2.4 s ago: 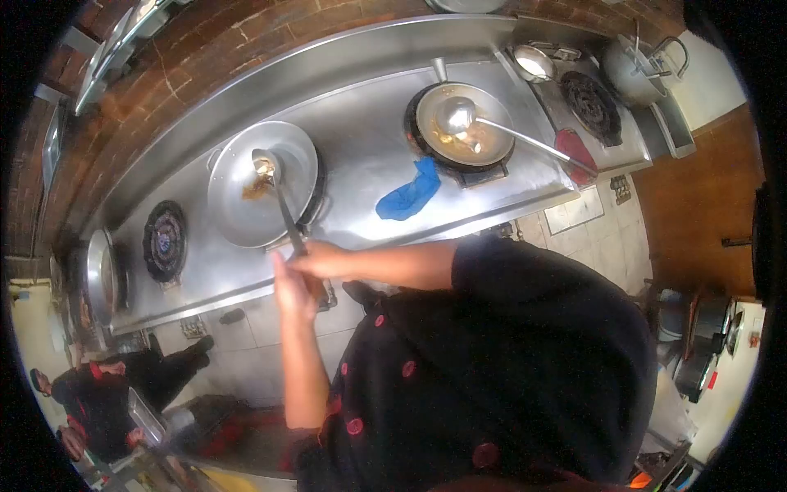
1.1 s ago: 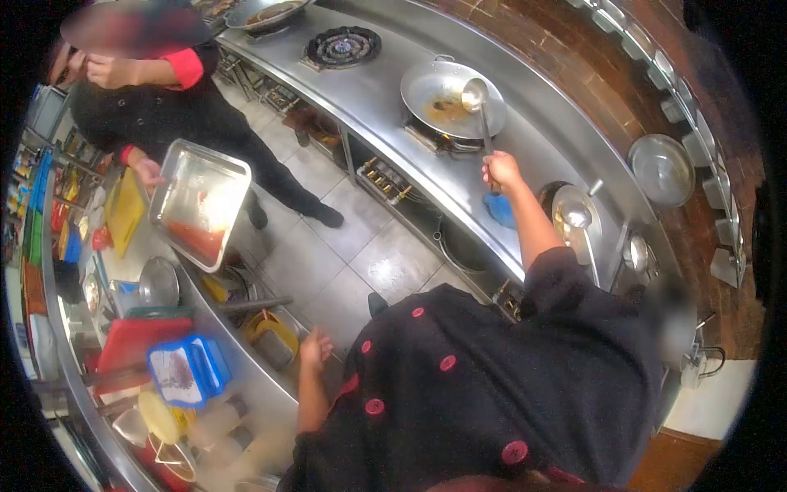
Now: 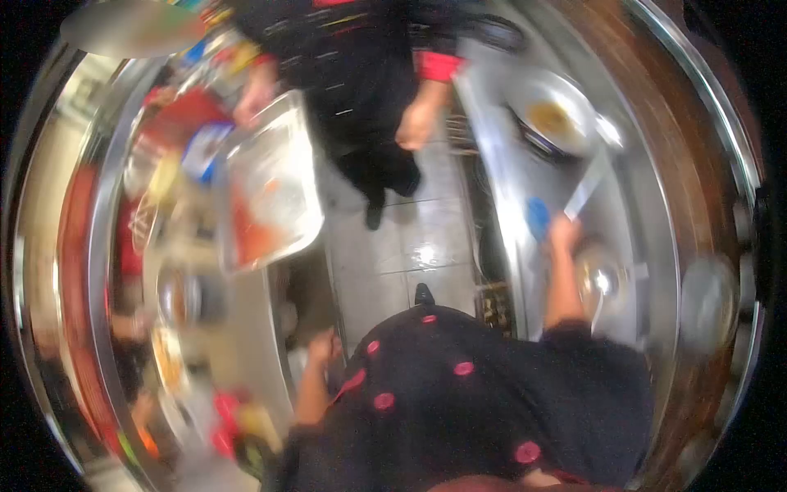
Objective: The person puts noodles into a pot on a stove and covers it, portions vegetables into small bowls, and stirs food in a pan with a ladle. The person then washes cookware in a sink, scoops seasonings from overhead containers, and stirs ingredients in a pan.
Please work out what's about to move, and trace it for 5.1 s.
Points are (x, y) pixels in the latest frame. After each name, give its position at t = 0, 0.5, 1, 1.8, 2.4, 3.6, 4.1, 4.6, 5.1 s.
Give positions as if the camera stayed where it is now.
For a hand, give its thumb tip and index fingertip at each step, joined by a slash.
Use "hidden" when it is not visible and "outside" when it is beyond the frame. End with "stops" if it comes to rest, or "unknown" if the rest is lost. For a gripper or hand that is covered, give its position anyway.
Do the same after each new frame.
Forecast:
steel ladle with wooden grip: (590, 176) (592, 230) hidden hidden hidden hidden hidden hidden hidden
cleaver with black handle: hidden hidden hidden hidden hidden (163, 414) (193, 404) (207, 377) (194, 427)
blue plastic noodle packet: hidden hidden hidden hidden hidden hidden outside outside (244, 477)
left hand: (331, 329)/(336, 337) (286, 444)/(288, 436) (385, 455)/(387, 451) (418, 448)/(420, 440) outside (246, 472)/(242, 467) outside outside outside
right hand: (558, 213)/(558, 214) (537, 236)/(535, 244) (375, 246)/(365, 232) (370, 408)/(370, 401) (332, 387)/(337, 380) (165, 417)/(164, 412) (217, 393)/(214, 395) (249, 377)/(246, 374) (243, 425)/(232, 417)

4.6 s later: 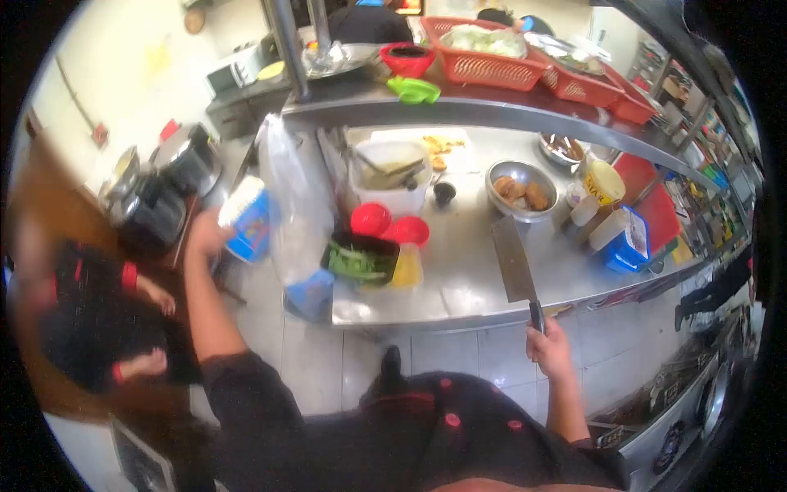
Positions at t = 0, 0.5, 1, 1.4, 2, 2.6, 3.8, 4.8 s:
cleaver with black handle: (516, 271) (476, 247) (438, 256) (403, 153) hidden hidden hidden hidden
blue plastic noodle packet: (247, 221) (372, 283) (410, 293) (387, 277) (574, 358) outside outside outside
left hand: (233, 229)/(227, 209) (334, 309)/(339, 301) (396, 316)/(398, 309) (358, 305)/(357, 293) (548, 346)/(551, 330) (638, 491)/(639, 483) outside outside
right hand: (531, 333)/(530, 327) (493, 328)/(494, 309) (455, 318)/(462, 311) (395, 174)/(392, 183) (579, 378)/(601, 369) outside outside outside

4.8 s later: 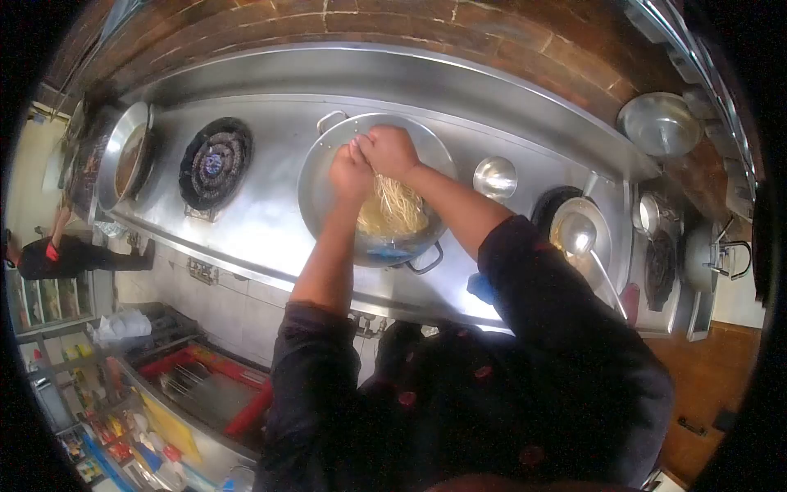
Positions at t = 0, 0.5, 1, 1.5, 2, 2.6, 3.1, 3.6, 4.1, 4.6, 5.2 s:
blue plastic noodle packet: (393, 219) (394, 218) (395, 210) (390, 198) (374, 184) (372, 150) (363, 160) (380, 220) (322, 210) (240, 318) (205, 306)
block of yellow noodles: (392, 209) (391, 213) (392, 203) (385, 205) (379, 195) (373, 191) stops
round metal wok lid: (659, 124) (659, 124) (659, 124) (659, 124) (659, 124) (659, 124) (658, 125) (649, 117) (647, 117) (652, 118) (425, 164)
left hand: (355, 141)/(359, 152) (359, 134)/(365, 147) (370, 146)/(369, 143) (364, 154)/(364, 154) (332, 147)/(334, 154) (338, 161)/(330, 140) (315, 184)/(299, 172) (342, 235)/(345, 217) (302, 248)/(290, 233) (223, 360)/(208, 356) (190, 345)/(181, 341)
right hand: (358, 138)/(371, 146) (361, 112)/(367, 134) (388, 109)/(386, 127) (386, 163)/(387, 159) (381, 166)/(382, 162) (423, 133)/(426, 119) (668, 152)/(664, 155) (659, 143)/(653, 144) (652, 133)/(660, 140) (674, 124)/(665, 126) (433, 144)/(446, 144)

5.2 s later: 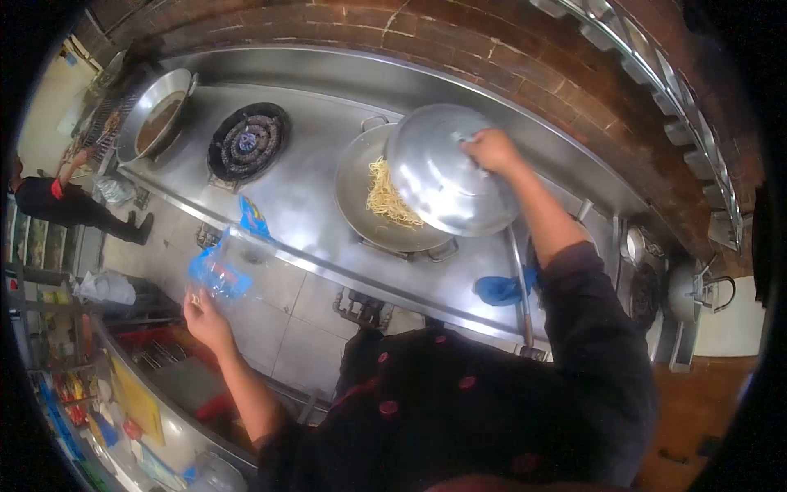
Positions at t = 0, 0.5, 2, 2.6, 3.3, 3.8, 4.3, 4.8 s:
blue plastic noodle packet: (228, 256) (214, 253) (583, 462) (540, 486) hidden hidden hidden hidden
round metal wok lid: (453, 169) (403, 186) hidden hidden hidden hidden hidden hidden
left hand: (200, 291)/(190, 287) (181, 282)/(175, 278) (585, 417)/(588, 411) (583, 427)/(580, 421) (594, 474)/(592, 477) outside outside outside
right hand: (468, 148)/(476, 151) (403, 173)/(412, 172) (577, 464)/(576, 468) (545, 478)/(540, 483) (558, 459)/(549, 457) (477, 468)/(472, 460) outside outside

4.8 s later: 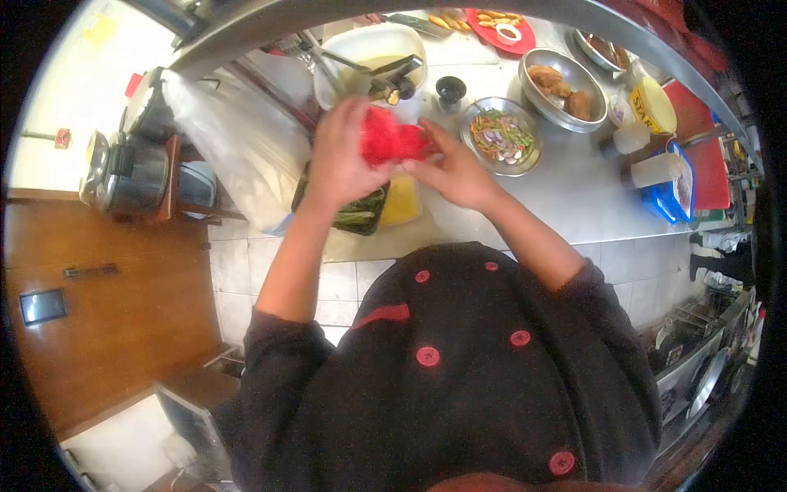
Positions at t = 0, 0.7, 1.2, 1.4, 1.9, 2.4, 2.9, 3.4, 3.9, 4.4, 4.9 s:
small red bowl: (384, 137) (498, 214) (516, 208) stops
sprig of leafy greens: hidden hidden (330, 182) (330, 182) (332, 183) (312, 190) (342, 188) (349, 182) (356, 173) (432, 193) (527, 204)
left hand: (389, 155)/(367, 101) (339, 195)/(329, 193) (309, 180)/(310, 180) (308, 186)/(310, 183) (309, 192)/(308, 188) (290, 190)/(287, 189) (320, 178)/(328, 165) (318, 182)/(316, 169) (342, 174)/(341, 172) (451, 177)/(442, 175) (538, 186)/(532, 186)
right hand: (420, 160)/(422, 136) (513, 199)/(515, 209) (453, 179)/(450, 167) (369, 187)/(355, 163) (333, 186)/(331, 181) (353, 193)/(354, 182) (328, 163)/(330, 170) (341, 154)/(343, 160) (351, 155)/(350, 154) (461, 176)/(461, 175) (580, 217)/(575, 216)

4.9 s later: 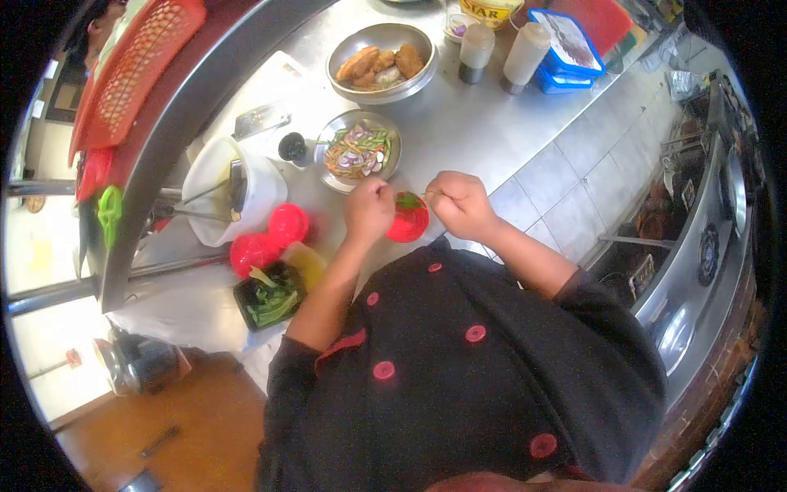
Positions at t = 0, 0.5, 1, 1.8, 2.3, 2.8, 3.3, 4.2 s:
small red bowl: (407, 218) (407, 218) (407, 218) (392, 221) (415, 256) (515, 333) (579, 372) (598, 351)
sprig of leafy greens: (407, 200) (406, 214) (406, 214) (399, 214) (419, 243) (509, 310) (575, 350) (589, 334)
left hand: (390, 187)/(389, 189) (390, 200)/(384, 192) (279, 332)/(292, 335) (178, 267)/(181, 263) (294, 318)/(297, 309) (396, 332)/(394, 327) (561, 339)/(555, 329) (587, 328)/(585, 326)
right hand: (434, 195)/(431, 197) (443, 191)/(442, 192) (419, 194)/(420, 177) (421, 213)/(418, 213) (433, 253)/(434, 246) (520, 321)/(519, 310) (574, 359)/(577, 351) (603, 379)/(599, 382)

